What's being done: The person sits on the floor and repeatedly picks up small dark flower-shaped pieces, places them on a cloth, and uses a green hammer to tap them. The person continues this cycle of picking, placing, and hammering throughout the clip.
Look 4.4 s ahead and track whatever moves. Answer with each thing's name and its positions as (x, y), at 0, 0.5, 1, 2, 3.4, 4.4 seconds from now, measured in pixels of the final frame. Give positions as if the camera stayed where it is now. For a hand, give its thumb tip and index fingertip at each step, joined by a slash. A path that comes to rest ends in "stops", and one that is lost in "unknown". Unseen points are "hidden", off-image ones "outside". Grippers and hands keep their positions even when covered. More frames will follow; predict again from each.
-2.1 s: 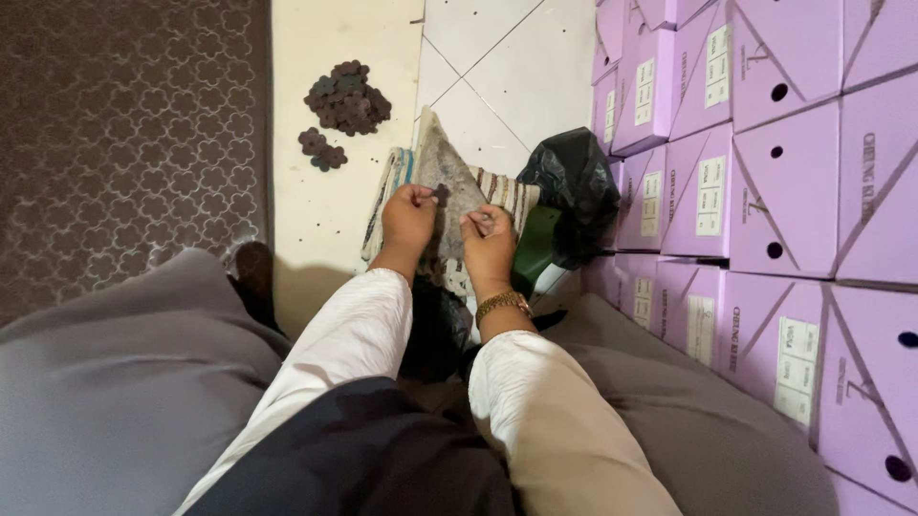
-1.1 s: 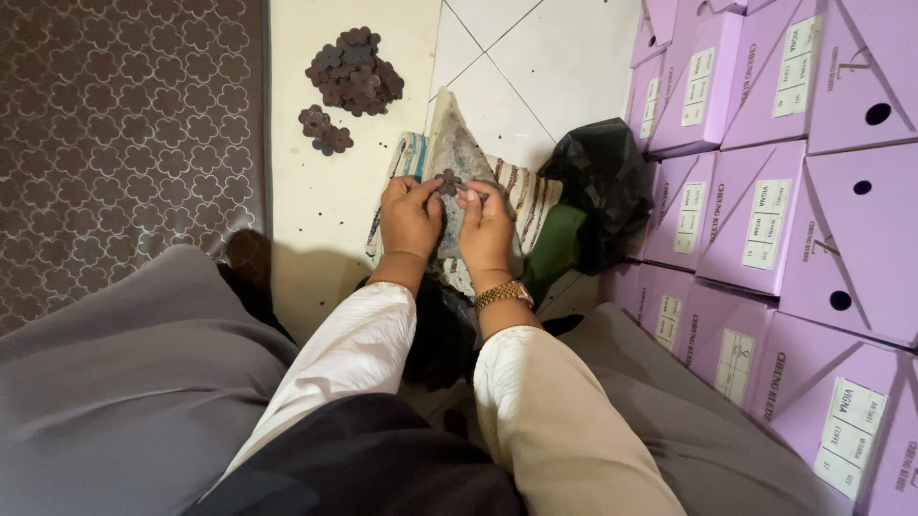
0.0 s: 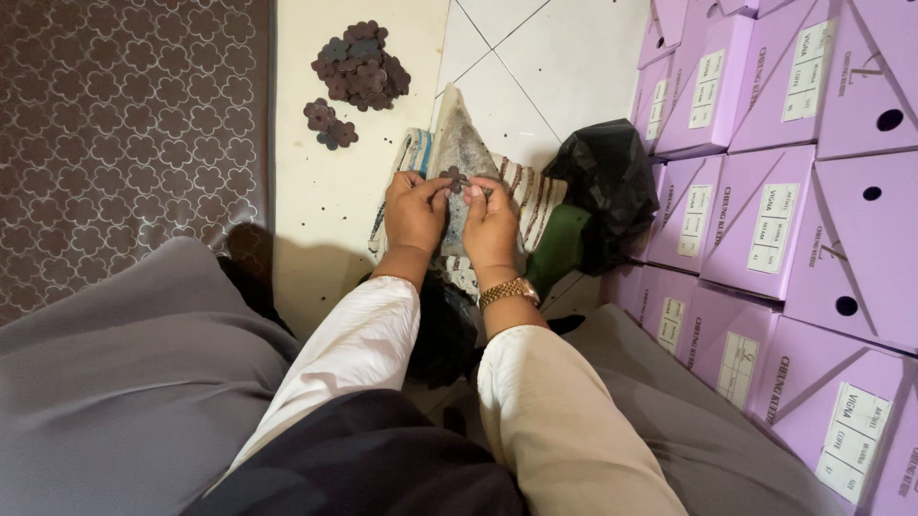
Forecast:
left hand: (445, 193)/(446, 182) (444, 195)/(435, 176) (432, 186)/(426, 177) (438, 195)/(447, 183) stops

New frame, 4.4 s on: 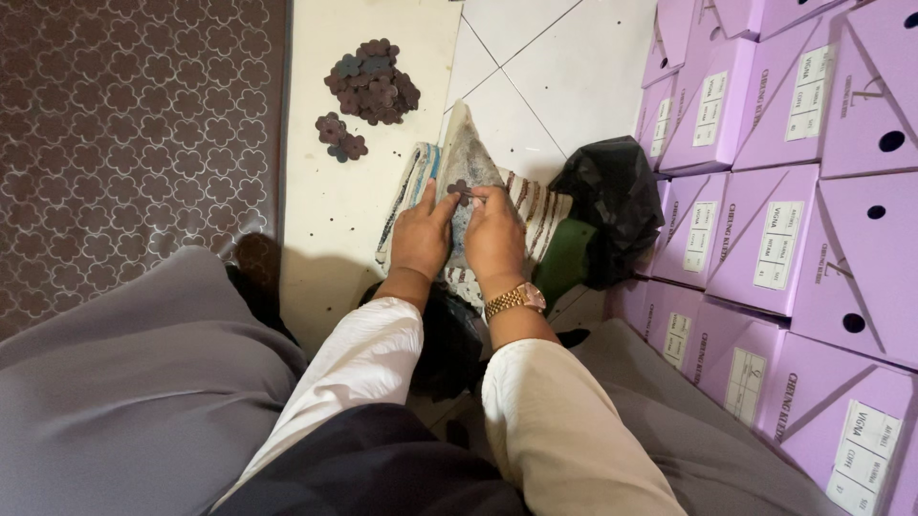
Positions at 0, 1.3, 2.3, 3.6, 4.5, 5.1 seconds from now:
green plastic shoe last (hammer): (564, 257) (564, 257) (564, 257) (557, 265) (564, 257) (504, 226)
left hand: (445, 218)/(455, 196) (449, 212)/(435, 185) (470, 201)/(476, 176) (470, 191)/(464, 192) (474, 187)/(477, 184) (468, 189)/(479, 179)
right hand: (477, 202)/(479, 193) (475, 200)/(479, 191) (472, 197)/(475, 188) (545, 263)/(556, 272) (568, 239)/(554, 253) (475, 249)/(521, 214)

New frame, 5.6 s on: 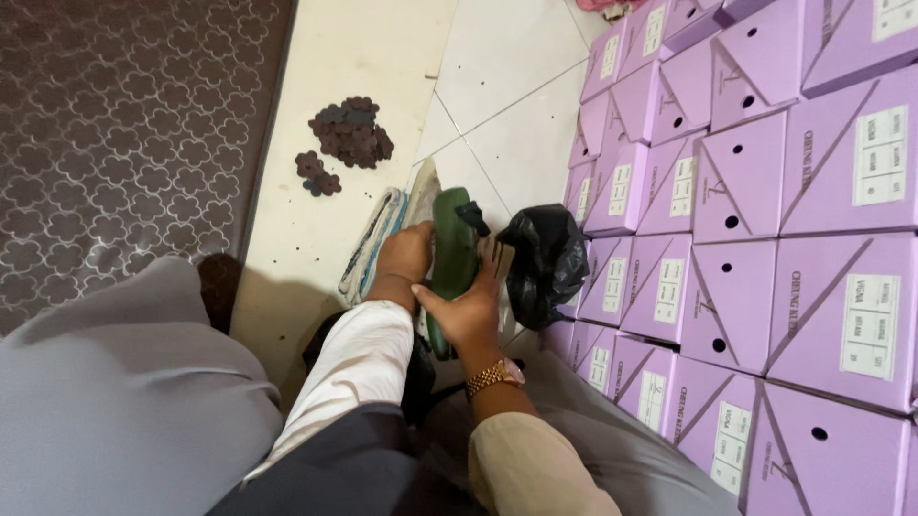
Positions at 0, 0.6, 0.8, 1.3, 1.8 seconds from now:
right hand: (416, 289)/(461, 253) (430, 285)/(446, 265) (443, 279)/(487, 258) (433, 286)/(471, 256) (437, 282)/(468, 249)

